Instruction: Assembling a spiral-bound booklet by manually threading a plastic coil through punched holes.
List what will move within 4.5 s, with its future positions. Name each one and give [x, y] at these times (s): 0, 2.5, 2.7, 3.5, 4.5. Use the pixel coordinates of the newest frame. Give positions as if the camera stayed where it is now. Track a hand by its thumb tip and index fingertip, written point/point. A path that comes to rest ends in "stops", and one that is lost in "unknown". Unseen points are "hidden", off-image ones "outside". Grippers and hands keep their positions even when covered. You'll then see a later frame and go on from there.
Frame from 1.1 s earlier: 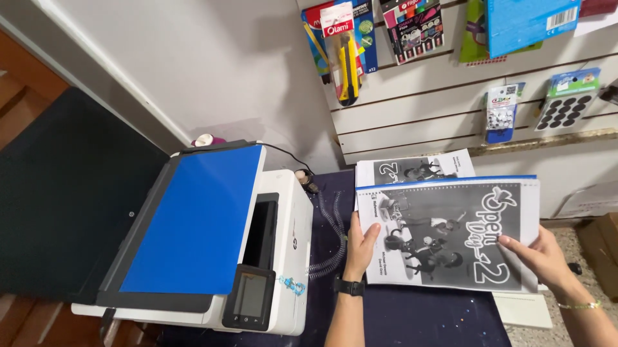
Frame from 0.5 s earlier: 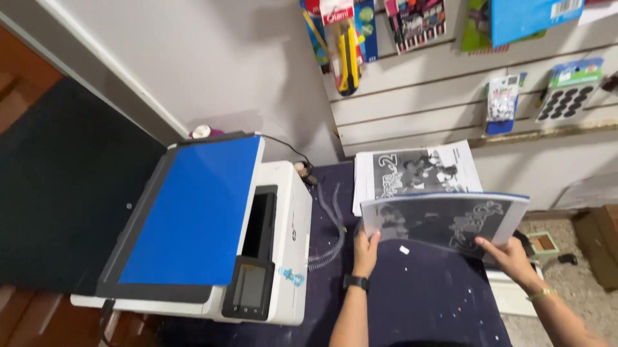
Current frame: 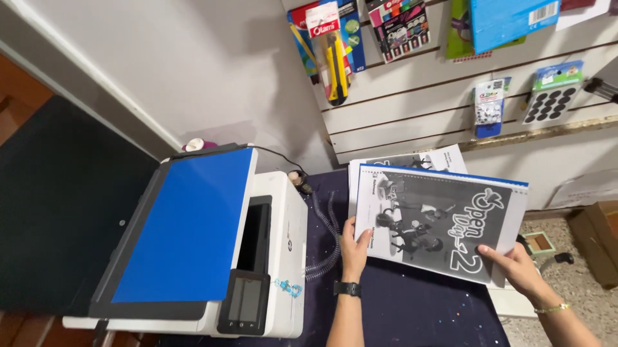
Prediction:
Open Day 2 booklet with clear front and blue back cover: [436, 226] [419, 227] [401, 236] [448, 271] [411, 279]
clear plastic spiral coil: hidden hidden hidden [348, 237] [510, 186]
right hand: [479, 247]/[474, 237] [471, 240]/[471, 243] [462, 246]/[464, 247] [454, 237]/[450, 236] [496, 187]/[498, 195]

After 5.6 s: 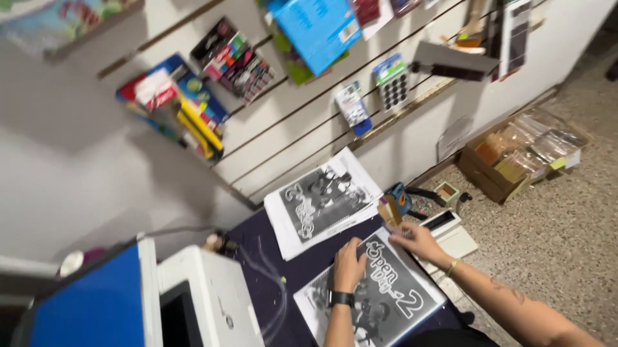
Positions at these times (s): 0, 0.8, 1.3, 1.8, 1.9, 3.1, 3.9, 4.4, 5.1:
Open Day 2 booklet with clear front and blue back cover: [371, 293] [372, 308] [371, 308] [372, 310] [372, 310] [372, 310] [372, 309] [349, 310] [346, 309]
clear plastic spiral coil: [402, 232] [382, 228] [381, 224] [381, 232] [384, 233] [395, 236] [392, 235] [377, 228] [374, 244]
left hand: [364, 254]/[362, 245] [369, 260]/[367, 247] [368, 259]/[367, 247] [377, 252]/[376, 244] [377, 253]/[376, 246] [373, 259]/[374, 243] [377, 248]/[376, 241] [357, 249]/[358, 249] [359, 249]/[359, 250]
right hand: [389, 237]/[392, 238] [386, 237]/[383, 233] [384, 235]/[381, 231] [385, 234]/[383, 235] [387, 231]/[384, 233] [387, 243]/[383, 241] [385, 245]/[381, 239] [375, 235]/[364, 229] [369, 248]/[364, 246]

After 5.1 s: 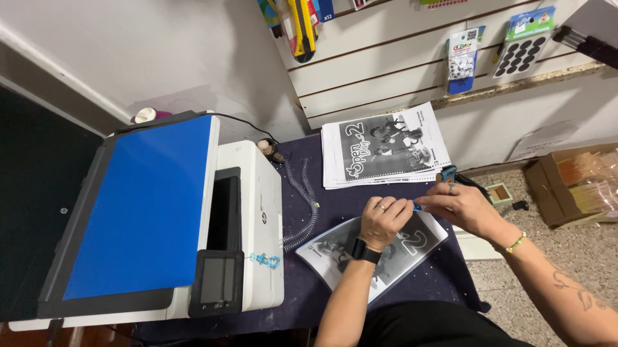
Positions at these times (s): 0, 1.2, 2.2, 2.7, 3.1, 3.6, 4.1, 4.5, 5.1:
Open Day 2 booklet with clear front and blue back cover: [375, 251] [385, 248] [385, 250] [385, 250] [383, 250] [361, 248] [361, 247] [362, 246] [378, 242]
clear plastic spiral coil: [430, 205] [423, 197] [423, 198] [424, 197] [425, 191] [417, 201] [417, 200] [420, 201] [412, 183]
left hand: [413, 204]/[411, 205] [401, 196]/[398, 185] [398, 203]/[398, 186] [405, 197]/[404, 184] [403, 196]/[405, 194] [397, 200]/[398, 202] [394, 195]/[399, 199] [394, 195]/[399, 199] [392, 189]/[392, 181]
right hand: [422, 207]/[418, 203] [412, 202]/[410, 192] [413, 204]/[411, 191] [413, 202]/[413, 194] [421, 194]/[418, 182] [415, 204]/[410, 200] [420, 203]/[411, 196] [421, 209]/[412, 197] [407, 187]/[404, 184]

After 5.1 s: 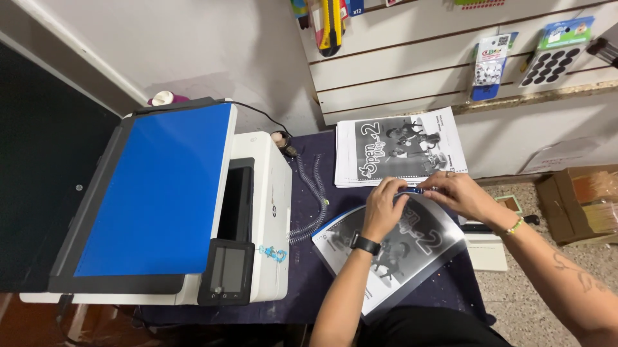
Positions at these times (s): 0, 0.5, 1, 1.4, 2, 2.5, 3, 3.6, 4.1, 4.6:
clear plastic spiral coil: [429, 190] [430, 190] [425, 193] [425, 194] [424, 197] [422, 199] stops
left hand: [408, 195]/[408, 186] [407, 193]/[411, 189] [403, 195]/[411, 193] [405, 197]/[411, 197] [403, 196]/[405, 204] stops
right hand: [423, 194]/[420, 190] [423, 193]/[420, 191] [422, 193]/[418, 195] [421, 188]/[415, 201] [414, 203]/[411, 194] [415, 205]/[411, 197] [414, 205]/[412, 197] [419, 203]/[416, 198] [418, 203]/[415, 198] [424, 207]/[417, 198]

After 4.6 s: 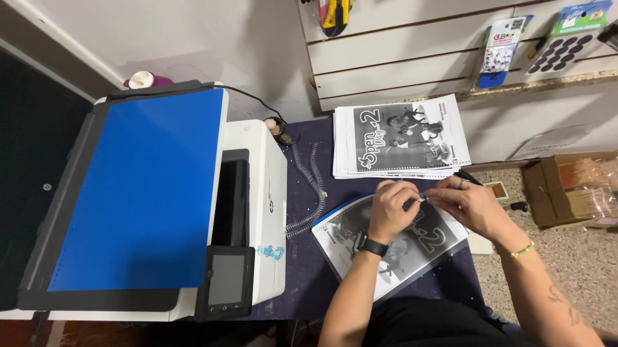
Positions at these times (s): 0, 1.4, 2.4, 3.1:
Open Day 2 booklet with clear front and blue back cover: [390, 246] [399, 252] [406, 251] [395, 239]
clear plastic spiral coil: [430, 198] [449, 196] [452, 193] [418, 184]
left hand: [416, 197]/[417, 200] [437, 199]/[428, 188] [445, 198]/[432, 188] [405, 189]/[402, 180]
right hand: [434, 205]/[427, 194] [444, 200]/[439, 190] [449, 195]/[442, 188] [417, 191]/[413, 179]

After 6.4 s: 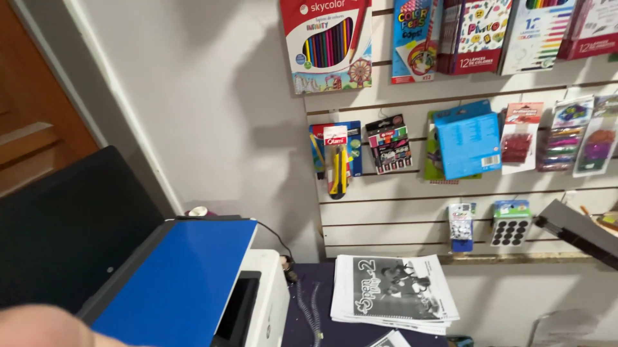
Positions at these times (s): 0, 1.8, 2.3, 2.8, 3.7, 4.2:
clear plastic spiral coil: [318, 333] hidden hidden [326, 307] [328, 284] [316, 290]

